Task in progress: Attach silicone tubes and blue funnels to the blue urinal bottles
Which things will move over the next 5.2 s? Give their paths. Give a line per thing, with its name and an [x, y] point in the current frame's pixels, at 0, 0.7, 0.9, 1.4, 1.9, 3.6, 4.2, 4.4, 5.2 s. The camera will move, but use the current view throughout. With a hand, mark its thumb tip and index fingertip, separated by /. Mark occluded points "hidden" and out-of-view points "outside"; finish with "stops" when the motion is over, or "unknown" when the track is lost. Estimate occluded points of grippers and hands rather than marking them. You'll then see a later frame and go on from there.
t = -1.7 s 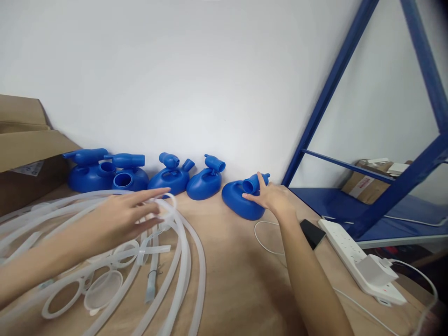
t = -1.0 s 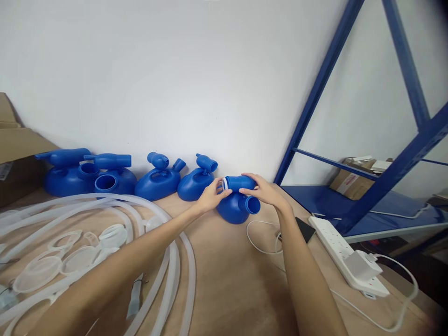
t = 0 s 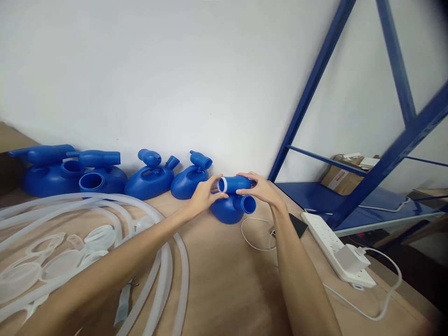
blue urinal bottle: [230, 208] [231, 210] [230, 209] [225, 209] [221, 205] [224, 204] [222, 204] [219, 203] [215, 215]
blue funnel: [236, 184] [242, 184] [240, 183] [241, 184] [195, 190] hidden [241, 193] stops
white plastic ring: [222, 185] [225, 185] [222, 183] [215, 185] [176, 175] hidden hidden hidden hidden
left hand: [230, 196]/[226, 176] [234, 194]/[232, 176] [232, 190]/[227, 176] [225, 192]/[218, 177] [183, 168]/[183, 171] unknown
right hand: [235, 191]/[235, 176] [236, 194]/[238, 171] [238, 194]/[244, 166] [236, 198]/[246, 164] [221, 199]/[221, 181] unknown

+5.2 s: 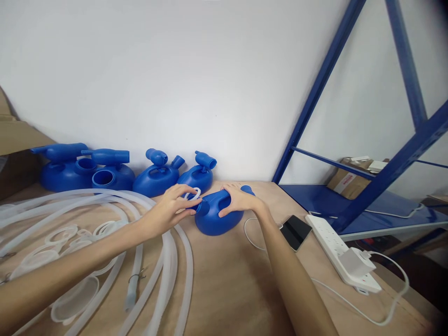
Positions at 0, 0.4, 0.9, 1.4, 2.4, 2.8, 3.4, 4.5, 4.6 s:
blue urinal bottle: [218, 215] [217, 214] [217, 213] [217, 213] [228, 213] [227, 215] [225, 210] stops
white plastic ring: [194, 194] [194, 202] [191, 204] [192, 203] hidden hidden hidden [199, 192] [199, 191]
translucent corrugated tube with cap: [171, 254] [171, 254] [171, 254] [171, 254] [171, 254] [171, 254] [171, 254] [139, 246] [134, 241]
left hand: [195, 209]/[203, 203] [192, 210]/[200, 204] [192, 213]/[190, 213] [195, 209]/[200, 195] [200, 245]/[210, 240] [215, 218]/[218, 215] [211, 185]/[210, 183] [161, 232]/[167, 190] [154, 229]/[163, 188]
right hand: [217, 217]/[219, 196] [216, 216]/[220, 196] [216, 215]/[219, 195] [216, 214]/[219, 196] [218, 191]/[221, 196] [219, 189]/[222, 195] [223, 185]/[226, 192] stops

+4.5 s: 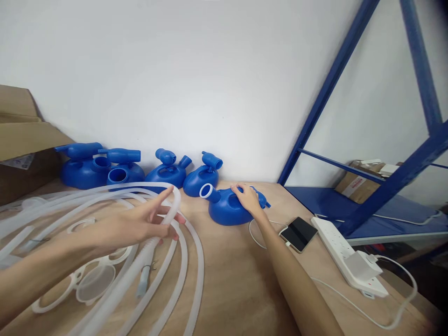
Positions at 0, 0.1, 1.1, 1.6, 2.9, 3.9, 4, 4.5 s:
translucent corrugated tube with cap: [155, 238] [151, 232] [182, 233] [188, 233] [177, 255] [153, 234] stops
left hand: [175, 226]/[178, 188] [170, 222]/[175, 186] [164, 225]/[173, 211] [168, 214]/[186, 202] [201, 230]/[193, 225] [213, 198]/[210, 181] [211, 199]/[209, 182] [213, 201]/[210, 177]

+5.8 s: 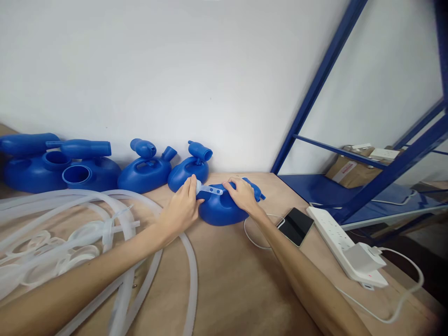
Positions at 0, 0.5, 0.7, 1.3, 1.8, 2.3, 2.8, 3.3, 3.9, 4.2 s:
translucent corrugated tube with cap: [126, 224] [130, 251] [130, 253] [128, 252] [121, 244] [111, 247] [121, 248] stops
left hand: [200, 197]/[196, 175] [206, 187]/[194, 176] [206, 185]/[194, 180] [205, 185]/[190, 179] [202, 182]/[197, 179] [206, 186]/[202, 176] [207, 186]/[206, 189] [205, 187]/[206, 190] [208, 186]/[200, 191] [206, 189]/[201, 192]
right hand: [223, 181]/[225, 189] [213, 192]/[220, 190] [213, 194]/[219, 189] [212, 194]/[220, 191] [213, 194]/[221, 194] [213, 192]/[221, 192] [216, 185]/[218, 193] stops

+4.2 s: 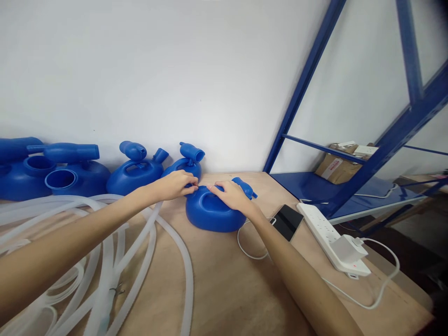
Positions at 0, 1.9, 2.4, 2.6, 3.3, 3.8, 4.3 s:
blue urinal bottle: [215, 211] [315, 149] [245, 181] [236, 191] [217, 203] [214, 194] [214, 203]
translucent corrugated tube with cap: [108, 252] [154, 251] [4, 127] [12, 122] [198, 169] [117, 248] [114, 252]
right hand: [206, 185]/[211, 194] [332, 136]/[309, 131] [257, 153]/[260, 168] [244, 160]/[243, 175] [214, 179]/[213, 187] [216, 176]/[216, 174] [226, 170]/[222, 171]

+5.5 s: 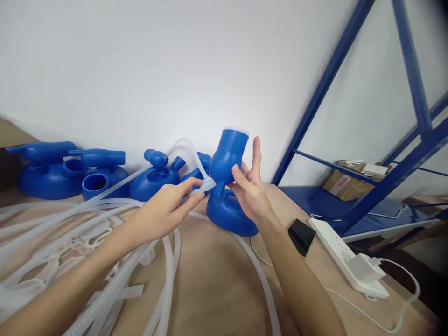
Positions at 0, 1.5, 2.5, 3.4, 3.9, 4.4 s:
blue funnel: [227, 157] [223, 156] [212, 177] [208, 173] [218, 177] [216, 162]
white plastic ring: [237, 131] [253, 144] [271, 174] [253, 168] [261, 170] hidden
translucent corrugated tube with cap: [115, 285] [99, 288] [74, 280] [68, 303] [76, 292] [111, 245]
left hand: [206, 192]/[207, 190] [196, 182]/[195, 181] [189, 203]/[176, 209] [195, 189]/[187, 185] [194, 194]/[185, 204] [177, 158]/[195, 171]
right hand: [232, 163]/[256, 138] [240, 156]/[242, 150] [239, 193]/[239, 160] [231, 170]/[227, 167] [238, 175]/[233, 165] [245, 151]/[232, 159]

